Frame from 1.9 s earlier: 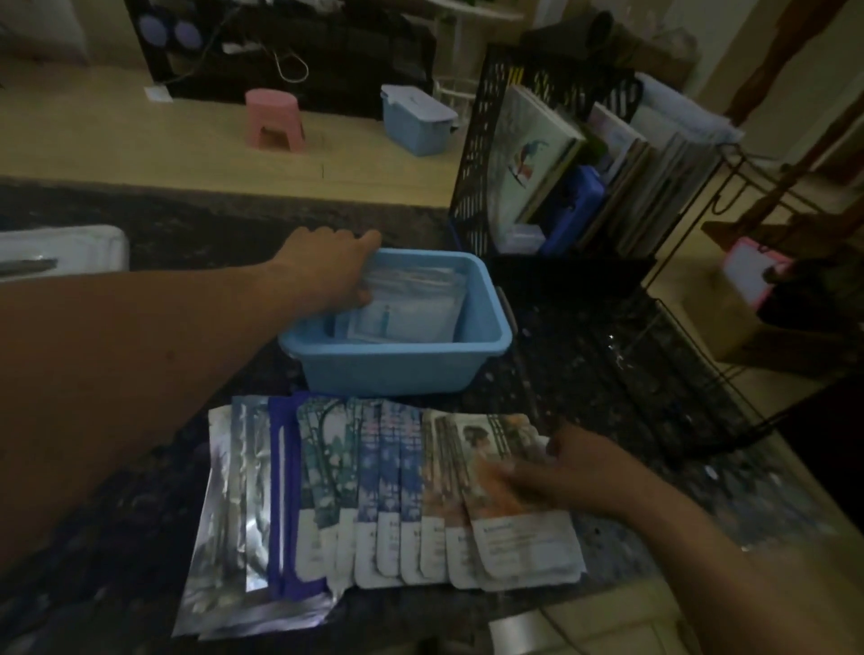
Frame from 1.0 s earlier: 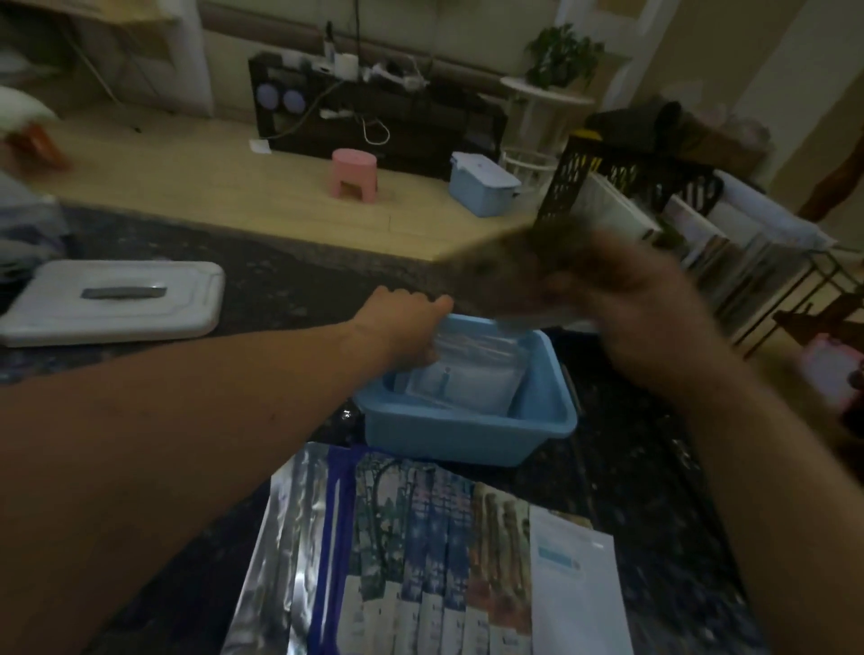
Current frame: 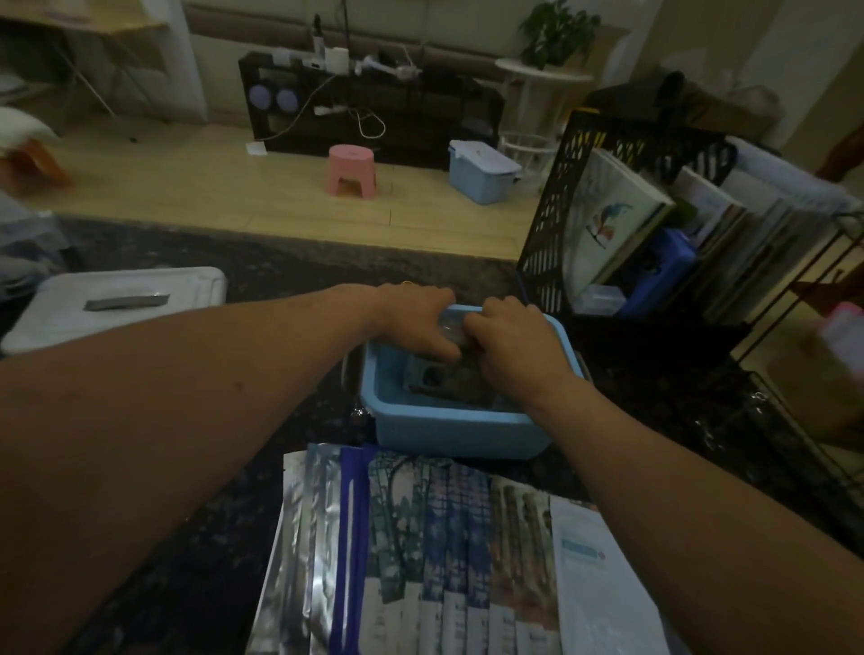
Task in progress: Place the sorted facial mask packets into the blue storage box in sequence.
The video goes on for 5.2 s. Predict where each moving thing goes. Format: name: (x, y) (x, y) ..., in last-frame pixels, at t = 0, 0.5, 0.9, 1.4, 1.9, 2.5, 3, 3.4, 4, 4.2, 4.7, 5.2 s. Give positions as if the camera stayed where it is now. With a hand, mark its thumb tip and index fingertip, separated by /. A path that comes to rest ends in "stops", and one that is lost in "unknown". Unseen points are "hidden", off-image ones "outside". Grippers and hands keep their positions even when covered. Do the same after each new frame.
blue storage box: (466, 385) (462, 388) (468, 380) (471, 381) (477, 384) (468, 387) (468, 388) (475, 381) (468, 379) (468, 379) (470, 380) (400, 368)
orange illustrated mask packet: (456, 371) (466, 366) (499, 368) stops
white mask packet: (598, 583) (598, 583) (598, 583) (597, 586) (495, 270) (450, 376) (457, 377) (467, 372) stops
orange illustrated mask packet: hidden hidden (590, 585) (590, 585) (590, 585) (590, 585) (590, 585) (590, 585) (607, 609) (608, 607) (611, 580) (577, 385)
left hand: (454, 361)/(451, 322) (440, 347)/(442, 315) (443, 349)/(441, 310) (441, 349)/(437, 313) (439, 343)/(435, 317) (461, 316)/(443, 317) (444, 351)/(443, 309) (444, 355)/(441, 310) (444, 358)/(440, 314) (443, 357)/(439, 313) (443, 358)/(439, 313) (385, 352)/(379, 306)
right hand: (478, 350)/(474, 341) (481, 327)/(488, 314) (608, 509)/(644, 554) (590, 560)/(636, 526) (528, 271)/(505, 261) (480, 368)/(460, 346) (465, 353)/(489, 322) (570, 512)/(608, 510) (559, 560)/(583, 503) (556, 556)/(591, 508) (616, 507)/(619, 512) (610, 315)/(610, 301)

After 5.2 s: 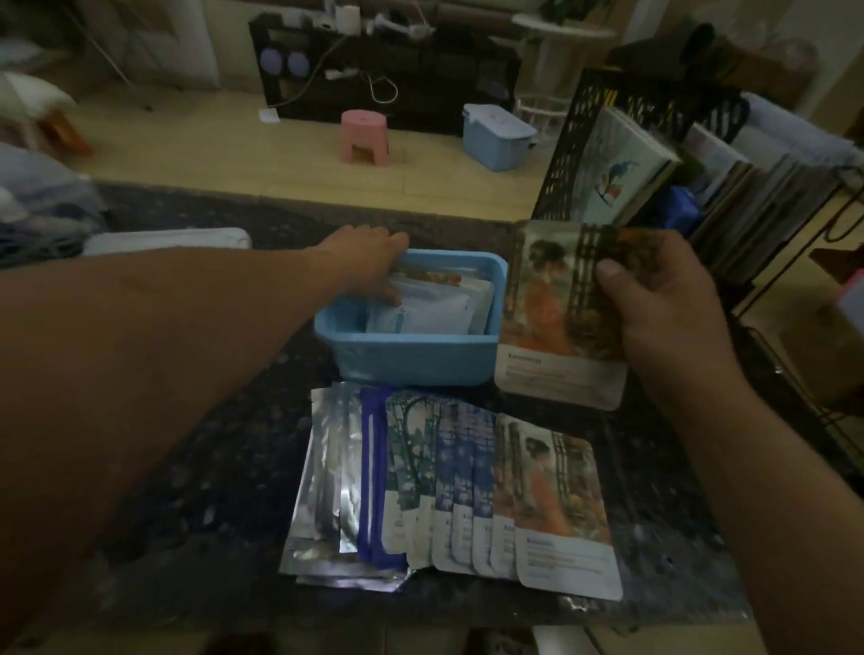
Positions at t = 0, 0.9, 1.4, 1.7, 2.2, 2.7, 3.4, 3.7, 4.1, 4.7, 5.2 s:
blue storage box: (414, 319) (301, 337) (296, 341) (305, 339) (307, 338) (308, 337) (305, 336) (314, 339) stops
orange illustrated mask packet: (570, 315) (270, 331) (288, 327) (306, 321) (306, 321) (306, 321) (306, 321) hidden hidden hidden hidden
orange illustrated mask packet: (563, 511) (563, 511) (563, 511) (563, 511) (497, 466) (436, 465) (343, 262) (279, 320) (290, 326) (300, 325) (313, 322)
left hand: (401, 303)/(395, 261) (272, 307)/(260, 272) (271, 334)/(272, 250) (276, 326)/(273, 255) (281, 333)/(278, 254) (281, 330)/(280, 251) (273, 320)/(276, 251) (269, 318)/(276, 256) (265, 286)/(278, 249) (282, 335)/(280, 251) (291, 337)/(279, 252)
right hand: (606, 257)/(605, 243) (316, 349)/(313, 346) (315, 310)/(314, 302) (462, 345)/(478, 327) (476, 463)/(514, 431) (411, 452)/(483, 431) (392, 250)/(384, 233) (313, 297)/(287, 293) (324, 347)/(312, 325) (325, 312)/(325, 290) (455, 419)/(494, 427)

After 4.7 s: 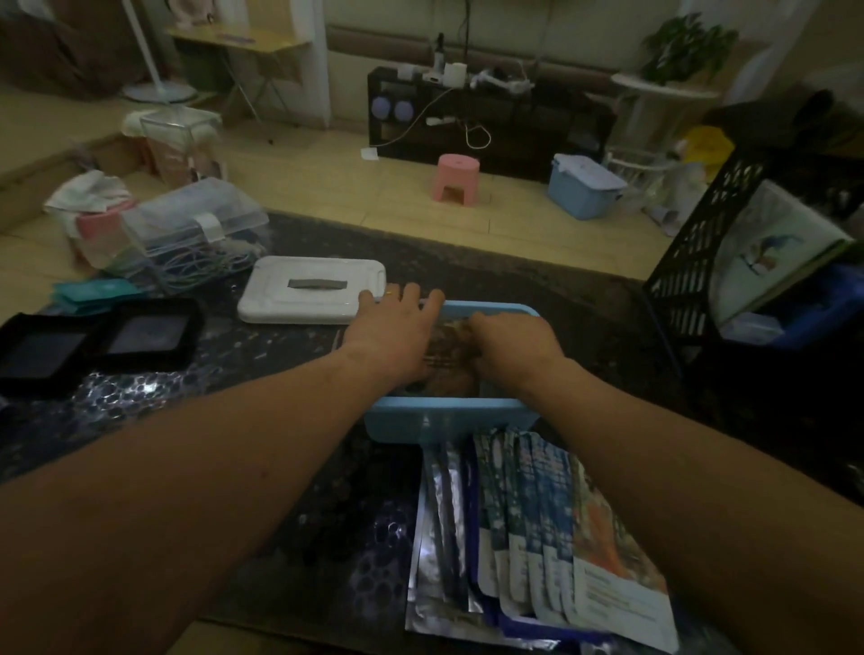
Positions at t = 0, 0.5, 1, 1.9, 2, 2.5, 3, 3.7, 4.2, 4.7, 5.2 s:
orange illustrated mask packet: (450, 362) (468, 362) (468, 362) (468, 362) (468, 362) hidden hidden hidden hidden hidden hidden
orange illustrated mask packet: (618, 565) (618, 565) (624, 551) (609, 581) (605, 568) (454, 349) (431, 368) (468, 367) stops
blue illustrated mask packet: (563, 533) (563, 533) (563, 533) (563, 533) (563, 533) (563, 533) (563, 533) (563, 533) (607, 539) (660, 351) (431, 370)
left hand: (431, 369)/(437, 292) (436, 371)/(436, 292) (435, 373)/(432, 293) (428, 367)/(432, 292) (427, 366)/(433, 291) (419, 347)/(429, 300) (446, 306)/(442, 299) (431, 365)/(435, 301) (434, 369)/(435, 299) (431, 363)/(434, 301) (417, 342)/(431, 302)
right hand: (472, 352)/(471, 331) (605, 477)/(639, 492) (594, 530)/(619, 479) (610, 555)/(600, 540) (616, 538)/(609, 523) (488, 309)/(467, 307) (471, 361)/(458, 351) (600, 370)/(613, 382) (547, 516)/(591, 502) (669, 378)/(657, 351) (438, 388)/(434, 388)

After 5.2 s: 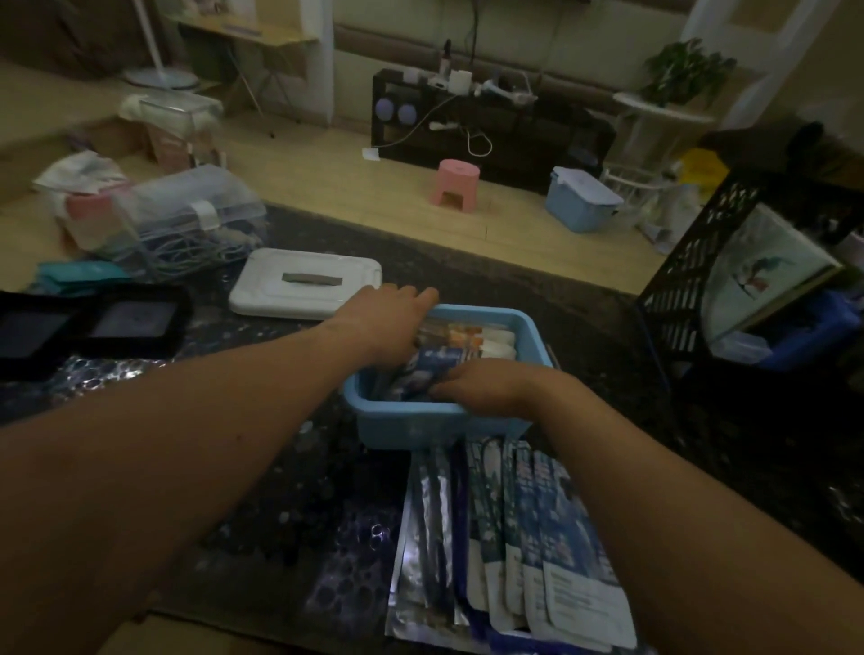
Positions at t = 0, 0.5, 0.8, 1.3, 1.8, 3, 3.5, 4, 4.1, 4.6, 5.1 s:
blue illustrated mask packet: (425, 371) (431, 371) (443, 372) (443, 372) (443, 372) hidden hidden hidden hidden hidden hidden
blue illustrated mask packet: (581, 554) (581, 554) (581, 554) (598, 525) (617, 539) (404, 370) (423, 369) (437, 388) (453, 371) (464, 373) (466, 366)
left hand: (412, 342)/(429, 303) (422, 367)/(433, 302) (428, 369)/(433, 301) (428, 371)/(433, 302) (427, 369)/(430, 301) (402, 337)/(429, 294) (404, 337)/(431, 291) (453, 337)/(451, 342) (445, 395)/(432, 409) (459, 420)/(448, 422) (450, 393)/(446, 405)
right hand: (432, 389)/(427, 390) (471, 358)/(449, 345) (585, 483)/(596, 493) (532, 530)/(555, 490) (594, 508)/(603, 531) (398, 398)/(407, 340) (454, 347)/(447, 347) (453, 362)/(447, 358) (457, 360)/(454, 349) (520, 356)/(506, 352) (459, 387)/(461, 409)

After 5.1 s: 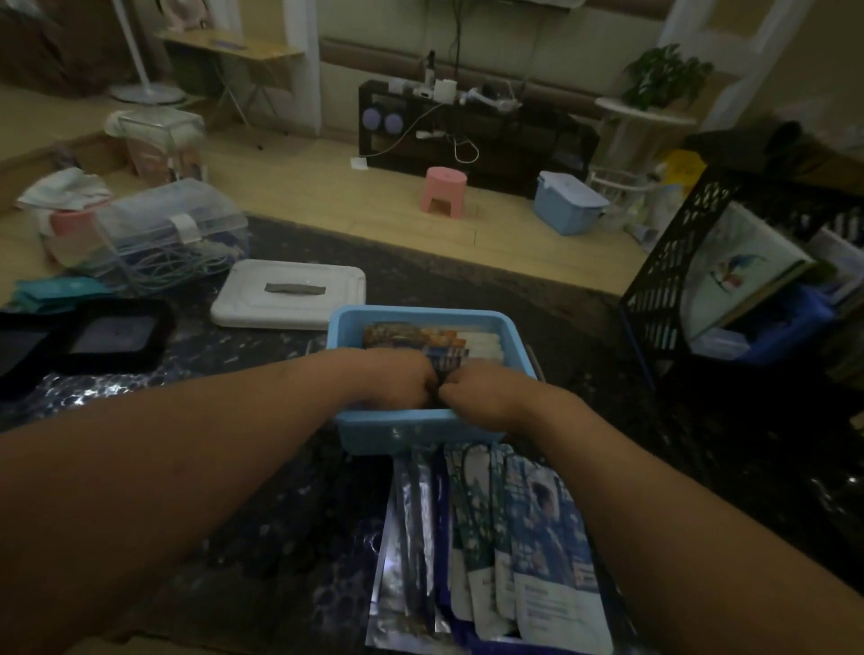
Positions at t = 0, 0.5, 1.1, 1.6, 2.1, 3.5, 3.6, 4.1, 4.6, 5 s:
blue illustrated mask packet: (556, 554) (556, 554) (556, 554) (572, 563) (576, 562) (401, 365) (398, 367) (431, 366) (438, 371) (438, 371)
green illustrated mask packet: (504, 533) (504, 533) (504, 533) (504, 533) (504, 533) (504, 533) (504, 533) (504, 533) (504, 533) (542, 551)
left hand: (431, 398)/(428, 409) (414, 379)/(420, 304) (409, 375)/(419, 299) (410, 376)/(418, 303) (408, 375)/(415, 303) (405, 318)/(411, 320) (411, 308)/(409, 321) (405, 383)/(414, 312) stops
right hand: (440, 392)/(444, 413) (428, 405)/(413, 397) (554, 497)/(584, 491) (509, 543)/(569, 472) (549, 511)/(592, 497) (435, 355)/(424, 356) (435, 353)/(425, 354) (454, 366)/(439, 345) (570, 439)/(595, 428) (530, 551)/(540, 469)

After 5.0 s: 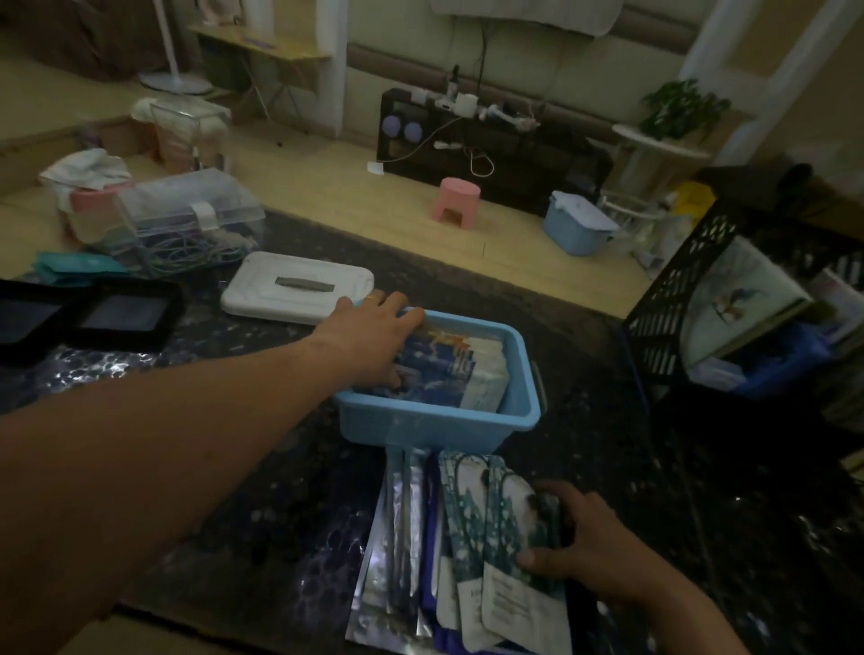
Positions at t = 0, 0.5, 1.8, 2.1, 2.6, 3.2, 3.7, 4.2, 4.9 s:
green illustrated mask packet: (527, 560) (525, 565) (411, 379) (413, 377) (419, 372) (442, 375) (442, 375) (442, 375) hidden
green illustrated mask packet: (471, 547) (471, 547) (471, 547) (471, 547) (471, 547) (487, 549) (502, 556) (606, 373) (409, 382)
left hand: (403, 380)/(419, 314) (403, 381)/(421, 317) (397, 366)/(420, 313) (417, 331)/(414, 321) (391, 375)/(419, 312) (399, 384)/(415, 310) (396, 384)/(414, 314) (399, 379)/(417, 311) (421, 349)/(416, 315)
right hand: (515, 561)/(530, 483) (524, 553)/(557, 492) (446, 388)/(422, 383) (431, 371)/(435, 367) (431, 371)/(428, 358) (459, 523)/(519, 511) (511, 542)/(526, 550) (635, 376)/(619, 354) (440, 387)/(439, 379)

